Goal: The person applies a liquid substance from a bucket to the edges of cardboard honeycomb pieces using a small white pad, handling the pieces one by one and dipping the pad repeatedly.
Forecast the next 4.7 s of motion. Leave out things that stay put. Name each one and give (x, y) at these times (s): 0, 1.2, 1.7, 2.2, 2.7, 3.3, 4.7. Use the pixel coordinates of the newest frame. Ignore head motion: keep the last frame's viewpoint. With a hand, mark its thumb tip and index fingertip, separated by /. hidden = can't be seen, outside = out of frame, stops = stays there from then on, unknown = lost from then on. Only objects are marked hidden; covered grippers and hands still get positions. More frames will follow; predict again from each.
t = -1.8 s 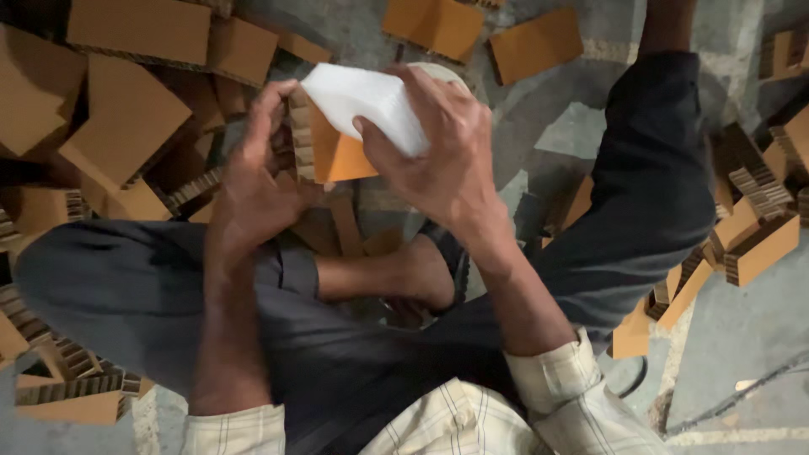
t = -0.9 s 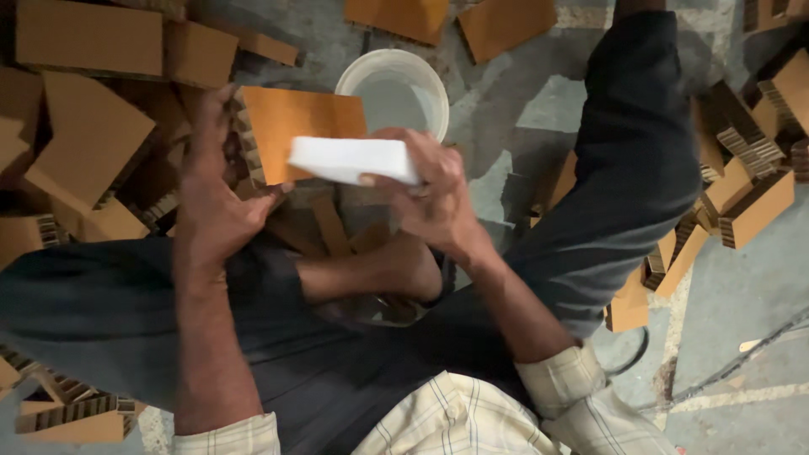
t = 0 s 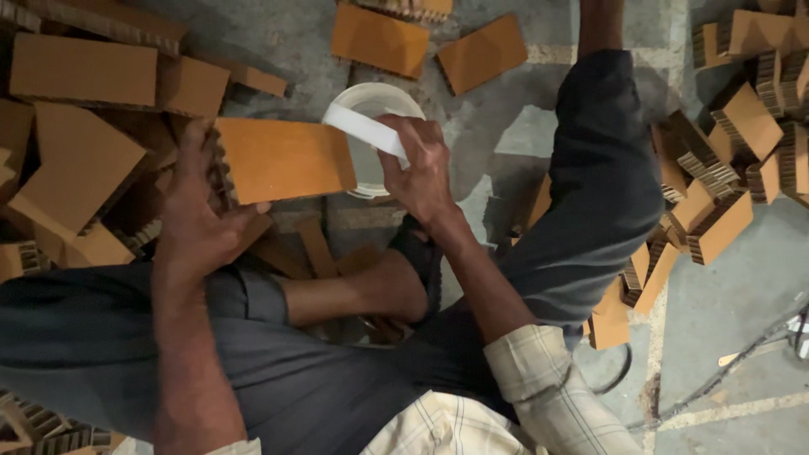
white foam pad: (367, 131) (386, 160) (391, 143) (409, 165) (469, 152) (384, 90) (368, 121)
brown honeycomb cardboard piece: (283, 159) (288, 165) (310, 171) (311, 185) (207, 140) (111, 223) (174, 165)
left hand: (273, 199)/(215, 115) (262, 204)/(226, 118) (287, 205)/(253, 120) (289, 212)/(244, 124) (193, 187)/(115, 111) (131, 267)/outside (166, 213)/(95, 169)
right hand: (381, 145)/(380, 121) (392, 166)/(405, 143) (395, 157)/(409, 126) (406, 169)/(436, 136) (485, 163)/(487, 148) (419, 105)/(429, 67) (418, 101)/(407, 66)

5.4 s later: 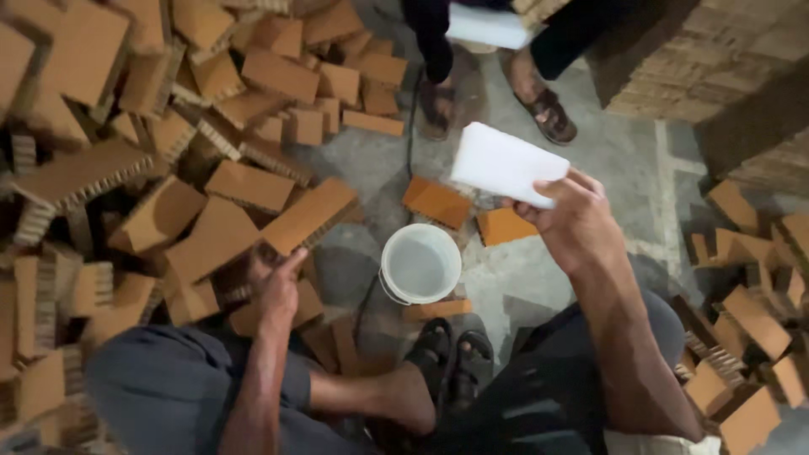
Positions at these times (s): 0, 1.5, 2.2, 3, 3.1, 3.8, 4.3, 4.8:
white foam pad: (509, 166) (603, 192) (478, 186) (430, 202) (436, 201) (417, 254) (407, 270) (423, 261)
brown honeycomb cardboard piece: (308, 216) (449, 177) stops
brown honeycomb cardboard piece: (212, 244) (212, 244) (212, 244) (212, 244) (212, 244) (239, 230) (308, 265) (319, 255)
left hand: (298, 255)/(275, 233) (426, 178)/(414, 149) (199, 243)/(183, 232) (272, 239)/(248, 232) (275, 243)/(249, 223) (267, 246)/(213, 184) (301, 301)/(278, 225) (313, 293)/(292, 218)
right hand: (538, 183)/(523, 167) (667, 197)/(640, 178) (520, 188)/(498, 173) (452, 188)/(441, 192) (458, 188)/(448, 188) (427, 259)/(427, 234) (421, 276)/(411, 263) (435, 266)/(430, 246)

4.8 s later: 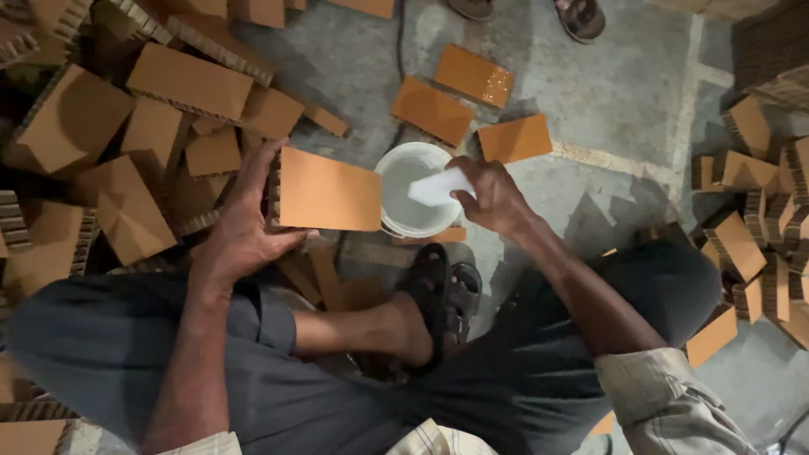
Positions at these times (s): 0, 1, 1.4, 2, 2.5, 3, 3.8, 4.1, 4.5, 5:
white foam pad: (441, 187) (406, 176) (399, 163) (431, 179) (410, 188) (411, 161) (435, 180) (427, 179) (409, 177) (404, 192)
brown honeycomb cardboard piece: (326, 192) (354, 188) (364, 195) (359, 187) (356, 196) (365, 195) (363, 185) (362, 185) (361, 186) (365, 179)
left hand: (319, 233)/(286, 139) (343, 229)/(307, 128) (358, 231)/(323, 134) (351, 221)/(316, 129) (318, 228)/(315, 146) (348, 230)/(324, 143) (349, 224)/(331, 128) (345, 219)/(329, 126) (351, 221)/(324, 122) (355, 229)/(318, 126)
right hand: (456, 194)/(450, 170) (416, 187)/(420, 154) (407, 175)/(421, 142) (440, 190)/(443, 162) (418, 200)/(427, 169) (424, 174)/(441, 149) (442, 189)/(443, 158) (434, 190)/(445, 162) (410, 184)/(426, 158) (412, 208)/(431, 155)

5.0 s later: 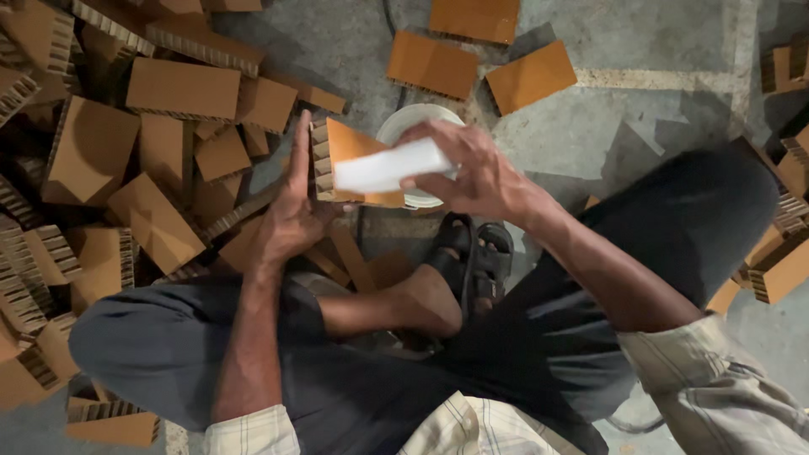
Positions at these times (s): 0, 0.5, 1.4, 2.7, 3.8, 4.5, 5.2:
white foam pad: (393, 167) (390, 137) (384, 131) (399, 178) (367, 153) (419, 164) (431, 109)
brown honeycomb cardboard piece: (356, 159) (360, 173) (357, 172) (342, 157) (335, 146) (333, 152) (335, 154)
left hand: (362, 211)/(302, 111) (362, 209)/(310, 112) (358, 211)/(309, 111) (347, 195)/(290, 112) (347, 196)/(283, 110) (341, 195)/(275, 110) (303, 194)/(282, 109)
right hand: (405, 183)/(415, 120) (395, 148)/(405, 112) (388, 144)/(400, 105) (413, 190)/(407, 156) (384, 166)/(387, 126) (429, 171)/(429, 147) (433, 122)/(441, 89)

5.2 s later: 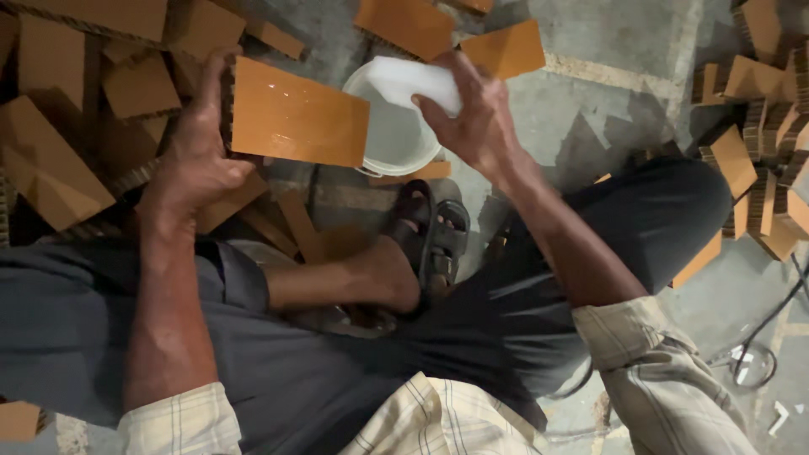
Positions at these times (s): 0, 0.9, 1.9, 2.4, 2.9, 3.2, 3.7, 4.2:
white foam pad: (415, 85) (419, 131) (303, 98) (305, 116) (362, 111) (402, 126) (409, 124) (405, 114)
brown honeycomb cardboard piece: (297, 115) (304, 134) (309, 147) (307, 156) (307, 137) (299, 132) stops
left hand: (252, 157)/(239, 48) (272, 162)/(233, 63) (287, 178)/(251, 65) (290, 180)/(245, 66) (280, 170)/(250, 61) (282, 166)/(246, 67) (278, 167)/(241, 63) (281, 170)/(235, 64)
right hand: (415, 99)/(430, 65) (425, 142)/(427, 108) (310, 113)/(321, 70) (316, 126)/(321, 82) (368, 122)/(377, 84) (407, 134)/(416, 100) (413, 131)/(423, 99) (410, 122)/(428, 92)

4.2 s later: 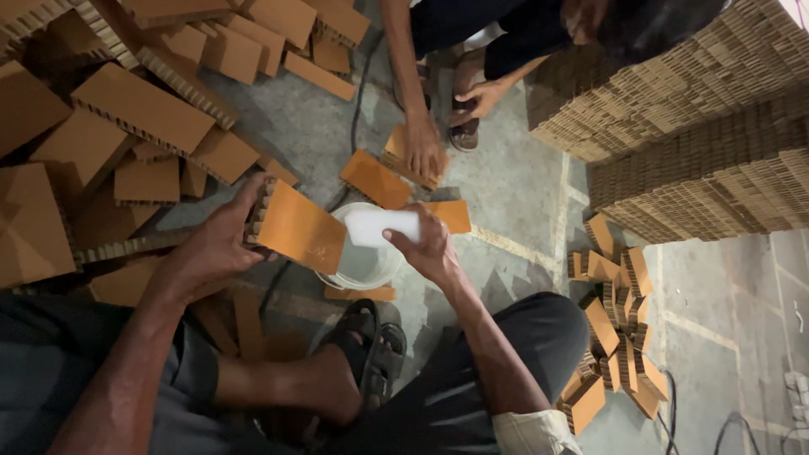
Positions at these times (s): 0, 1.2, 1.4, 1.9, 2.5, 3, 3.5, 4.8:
white foam pad: (382, 227) (385, 230) (377, 227) (357, 251) (326, 207) (379, 164) (379, 184) (492, 178)
brown honeycomb cardboard piece: (300, 227) (310, 231) (310, 229) (299, 232) (327, 279) (315, 237) (280, 214) (371, 170)
left hand: (278, 252)/(266, 169) (284, 248)/(270, 165) (281, 244)/(266, 166) (289, 256)/(261, 167) (276, 265)/(284, 192) (274, 239)/(234, 164) (234, 212)/(206, 168) (295, 172)/(278, 145)
right hand: (386, 233)/(400, 216) (389, 239)/(392, 215) (384, 237)/(392, 213) (363, 257)/(371, 228) (335, 212)/(351, 183) (388, 170)/(400, 155) (404, 198)/(409, 170) (503, 214)/(506, 179)

